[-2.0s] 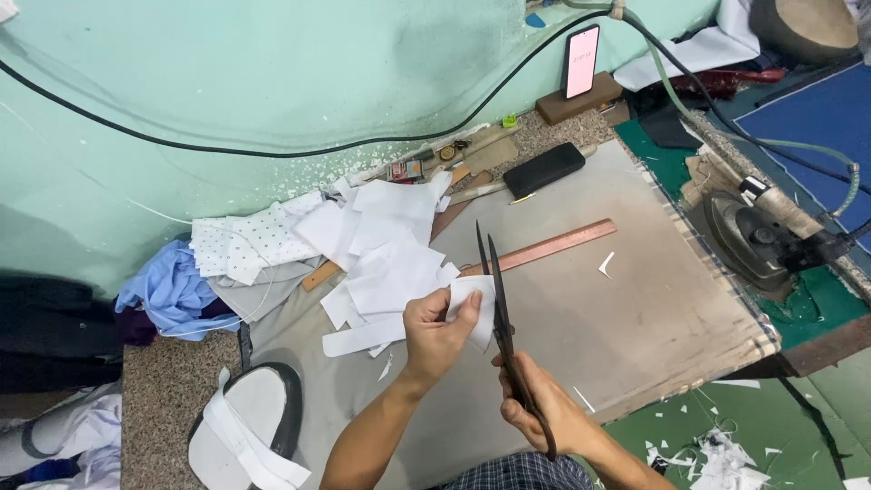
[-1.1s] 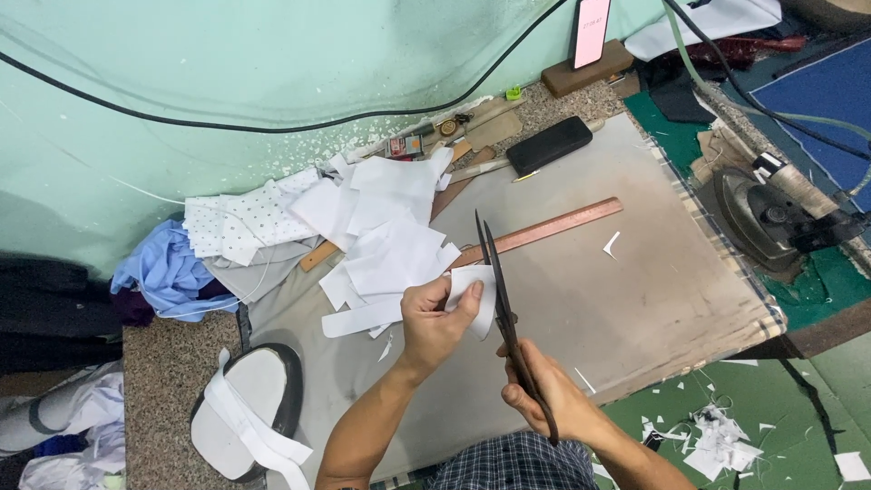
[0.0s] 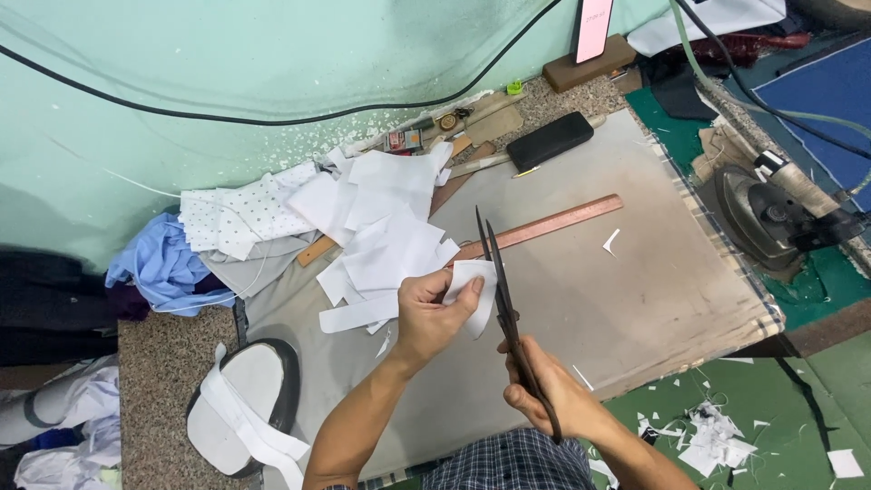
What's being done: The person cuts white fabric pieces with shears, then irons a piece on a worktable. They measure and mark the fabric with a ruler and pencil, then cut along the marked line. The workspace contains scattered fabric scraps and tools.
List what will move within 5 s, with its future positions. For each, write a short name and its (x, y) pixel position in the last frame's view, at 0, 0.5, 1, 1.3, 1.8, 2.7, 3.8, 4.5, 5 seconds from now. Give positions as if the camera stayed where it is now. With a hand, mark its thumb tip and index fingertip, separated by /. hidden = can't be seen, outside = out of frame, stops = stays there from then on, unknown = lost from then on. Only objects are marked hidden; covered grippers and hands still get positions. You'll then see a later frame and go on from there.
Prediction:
large black shears: (509, 323) (508, 321) (513, 325) (514, 325) (516, 327) (516, 333) (528, 363) stops
white rounded fabric strip: (475, 294) (472, 293) (476, 297) (476, 297) (475, 298) (464, 306) (467, 339) (463, 337) (460, 342)
left hand: (479, 282)/(434, 312) (477, 281)/(438, 312) (481, 285)/(436, 310) (480, 284)/(432, 307) (481, 284)/(433, 303) (475, 290)/(429, 303) (489, 323)/(443, 328) (488, 321)/(447, 327) (486, 326)/(441, 331)
right hand: (506, 387)/(499, 358) (506, 381)/(502, 358) (506, 379)/(505, 368) (513, 384)/(510, 363) (514, 389)/(510, 365) (513, 391)/(514, 373) (526, 425)/(525, 410) (525, 420)/(526, 415) (522, 427)/(525, 421)

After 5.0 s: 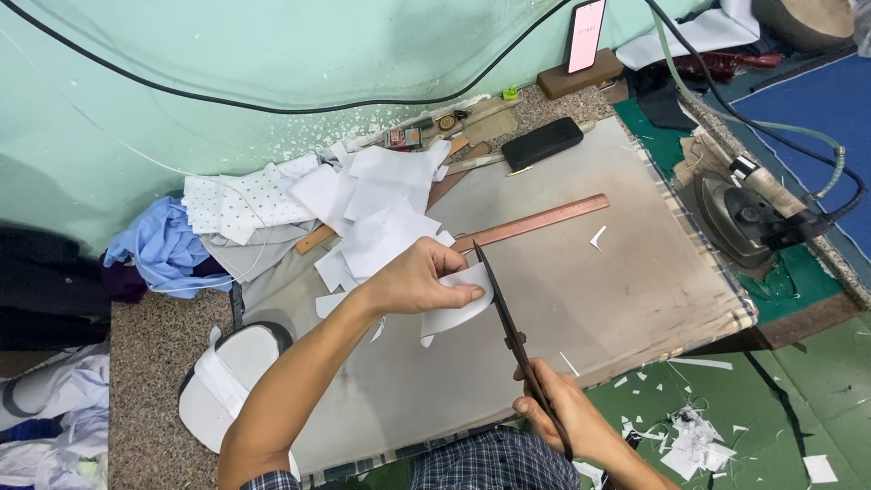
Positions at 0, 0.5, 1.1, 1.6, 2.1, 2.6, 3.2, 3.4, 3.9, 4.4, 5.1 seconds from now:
large black shears: (516, 340) (551, 317) (569, 304) (573, 305) (569, 327) (553, 342) (592, 323) (568, 316) (447, 393) (593, 386) (619, 406)
white rounded fabric strip: (457, 301) (483, 305) (512, 332) (513, 331) (520, 363) (515, 378) (486, 345) (477, 342) (477, 342) (477, 342) (478, 354)
left hand: (481, 294)/(439, 296) (496, 273)/(505, 281) (506, 284)/(519, 291) (513, 286)/(526, 290) (486, 332)/(489, 345) (482, 352)/(487, 355) (434, 346)/(439, 348) (424, 378)/(398, 367) (426, 380)/(398, 369) (456, 382)/(438, 361) (511, 387)/(480, 354)
right hand: (511, 395)/(514, 392) (528, 372)/(535, 354) (522, 356)/(547, 344) (524, 360)/(546, 342) (538, 377)/(558, 360) (545, 394)/(555, 372) (586, 369)/(599, 358) (563, 339)/(564, 356) (461, 445)/(468, 424) (586, 431)/(595, 430) (622, 449)/(628, 447)

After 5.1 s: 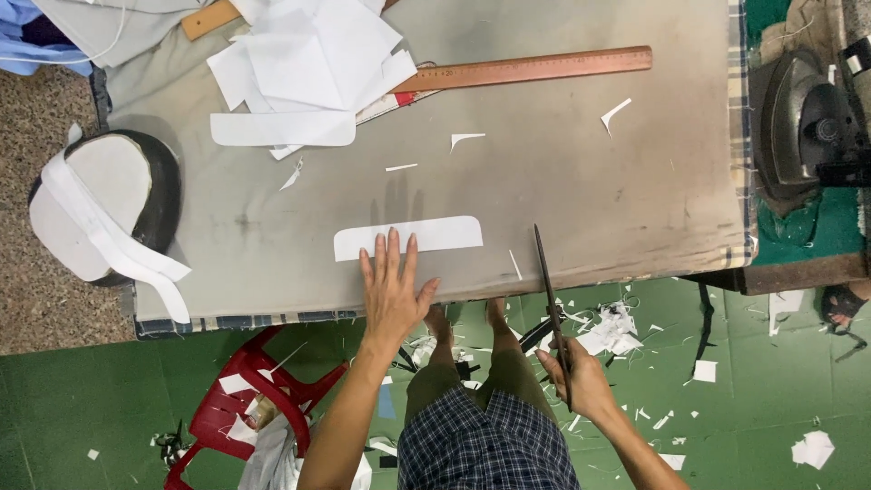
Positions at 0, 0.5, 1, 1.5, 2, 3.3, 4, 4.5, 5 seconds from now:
large black shears: (555, 316) (538, 338) (524, 363) (508, 345) (511, 351) (506, 345) (559, 327) (601, 284) (608, 208)
white rounded fabric strip: (408, 237) (406, 238) (399, 257) (397, 257) (399, 257) (398, 258) (405, 256) (400, 254) (408, 256)
left hand: (439, 282)/(412, 237) (460, 274)/(453, 228) (471, 283)/(461, 236) (471, 281)/(458, 235) (473, 281)/(461, 235) (472, 281)/(460, 234) (471, 282)/(459, 232) (462, 273)/(447, 236) (366, 257)/(339, 266)
right hand: (542, 358)/(548, 355) (531, 386)/(537, 380) (519, 407)/(525, 406) (504, 389)/(502, 390) (508, 396)/(505, 398) (497, 383)/(503, 392) (543, 367)/(547, 373) (586, 327)/(587, 328) (593, 264)/(600, 254)

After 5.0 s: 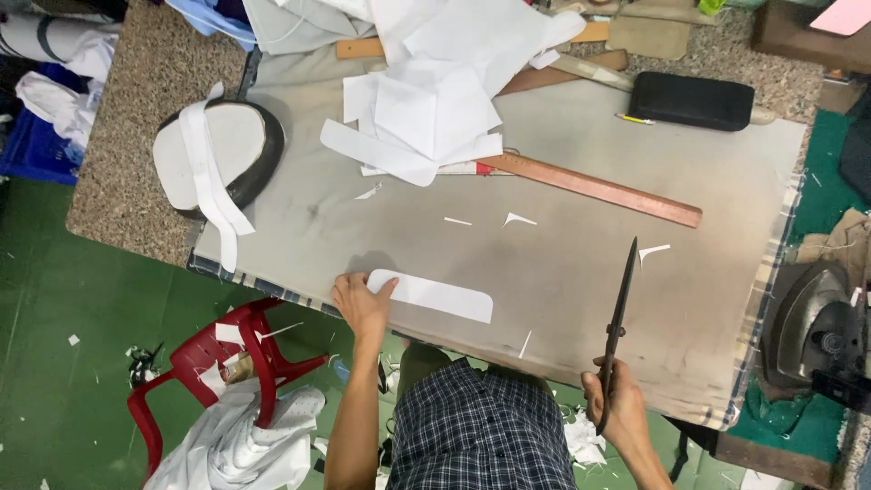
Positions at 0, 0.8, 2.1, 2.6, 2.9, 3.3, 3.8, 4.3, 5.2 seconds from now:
large black shears: (616, 331) (682, 424) (555, 306) (559, 295) (583, 290) (583, 283) (585, 292) (615, 281) (601, 142)
white rounded fabric strip: (430, 295) (425, 270) (426, 278) (430, 199) (353, 134) (332, 158) (378, 180) (370, 229) (356, 328)
white rounded fabric strip: (378, 152) (378, 152) (378, 152) (378, 152) (378, 152) (378, 152) (378, 152) (366, 212) (345, 318)
white V-shaped fabric scrap: (516, 218) (655, 351) hidden hidden hidden hidden hidden hidden hidden
left hand: (396, 281)/(369, 279) (625, 371)/(634, 350) (404, 241)/(404, 233) (405, 168)/(403, 171) (312, 127)/(318, 126) (350, 184)/(362, 176) (373, 199)/(399, 134) (379, 183)/(373, 171) (329, 318)/(337, 309)
right hand: (585, 373)/(595, 366) (614, 426)/(629, 431) (523, 342)/(545, 335) (529, 330)/(563, 318) (548, 319)/(577, 317) (549, 312)/(581, 310) (550, 318)/(581, 316) (594, 320)/(623, 300) (634, 182)/(621, 154)

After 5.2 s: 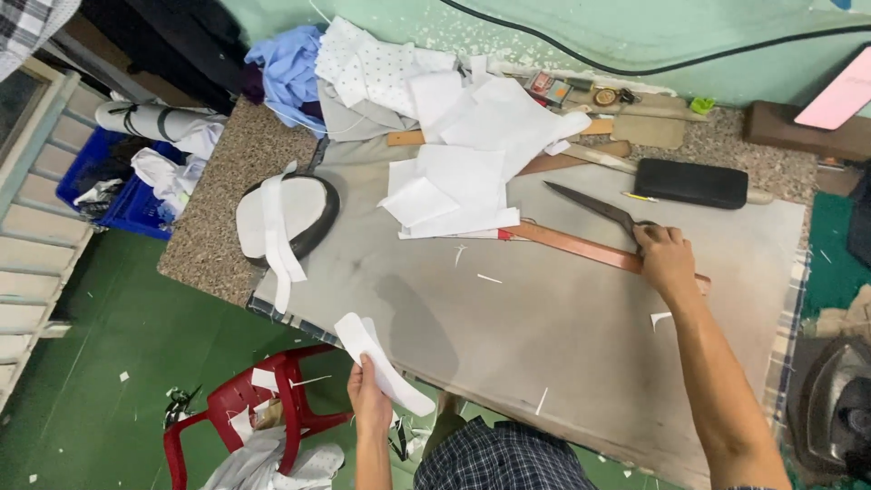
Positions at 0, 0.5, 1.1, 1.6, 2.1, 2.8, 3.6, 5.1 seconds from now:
white rounded fabric strip: (385, 370) (377, 306) (273, 224) (286, 219) stops
white rounded fabric strip: (377, 357) (368, 309) (261, 222) hidden hidden hidden hidden hidden
steam iron: (837, 415) (837, 415) (837, 415) (837, 415) (837, 415) (848, 420) (728, 368) (687, 373)
white V-shaped fabric scrap: (659, 317) (659, 317) (659, 317) (659, 317) (659, 317) (688, 332) hidden hidden
left hand: (363, 357)/(371, 350) (364, 309)/(375, 309) (275, 253)/(277, 258) (420, 283)/(413, 246) (558, 335)/(559, 300) (698, 356)/(683, 311) (555, 308)/(548, 267) (562, 320)/(555, 280)
right hand: (648, 251)/(634, 226) (405, 274)/(401, 277) (266, 172)/(278, 158) (524, 300)/(535, 286) (817, 423)/(859, 425) (870, 385)/outside (737, 346)/(768, 358) (676, 344)/(697, 351)

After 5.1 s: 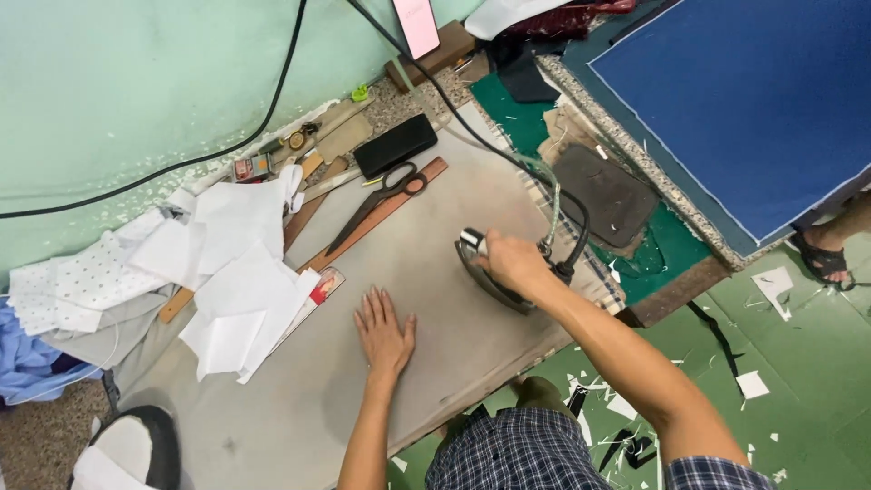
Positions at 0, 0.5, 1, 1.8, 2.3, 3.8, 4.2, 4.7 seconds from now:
steam iron: (498, 272) (628, 276) (603, 195) hidden hidden (581, 215) (581, 215) (587, 203)
white rectangular fabric piece: hidden hidden hidden (280, 329) (252, 357) (392, 355) (401, 350) (400, 354)
left hand: (414, 315)/(385, 293) (531, 275)/(499, 245) (477, 311)/(456, 286) outside (262, 444)/(235, 434) (388, 360)/(374, 336) (400, 399)/(376, 373) (442, 379)/(409, 354)
right hand: (475, 262)/(492, 252) (603, 269)/(629, 256) (593, 167)/(621, 141) (301, 320)/(285, 302) (281, 360)/(285, 351) (454, 333)/(446, 319) (451, 375)/(447, 355) (601, 187)/(609, 168)

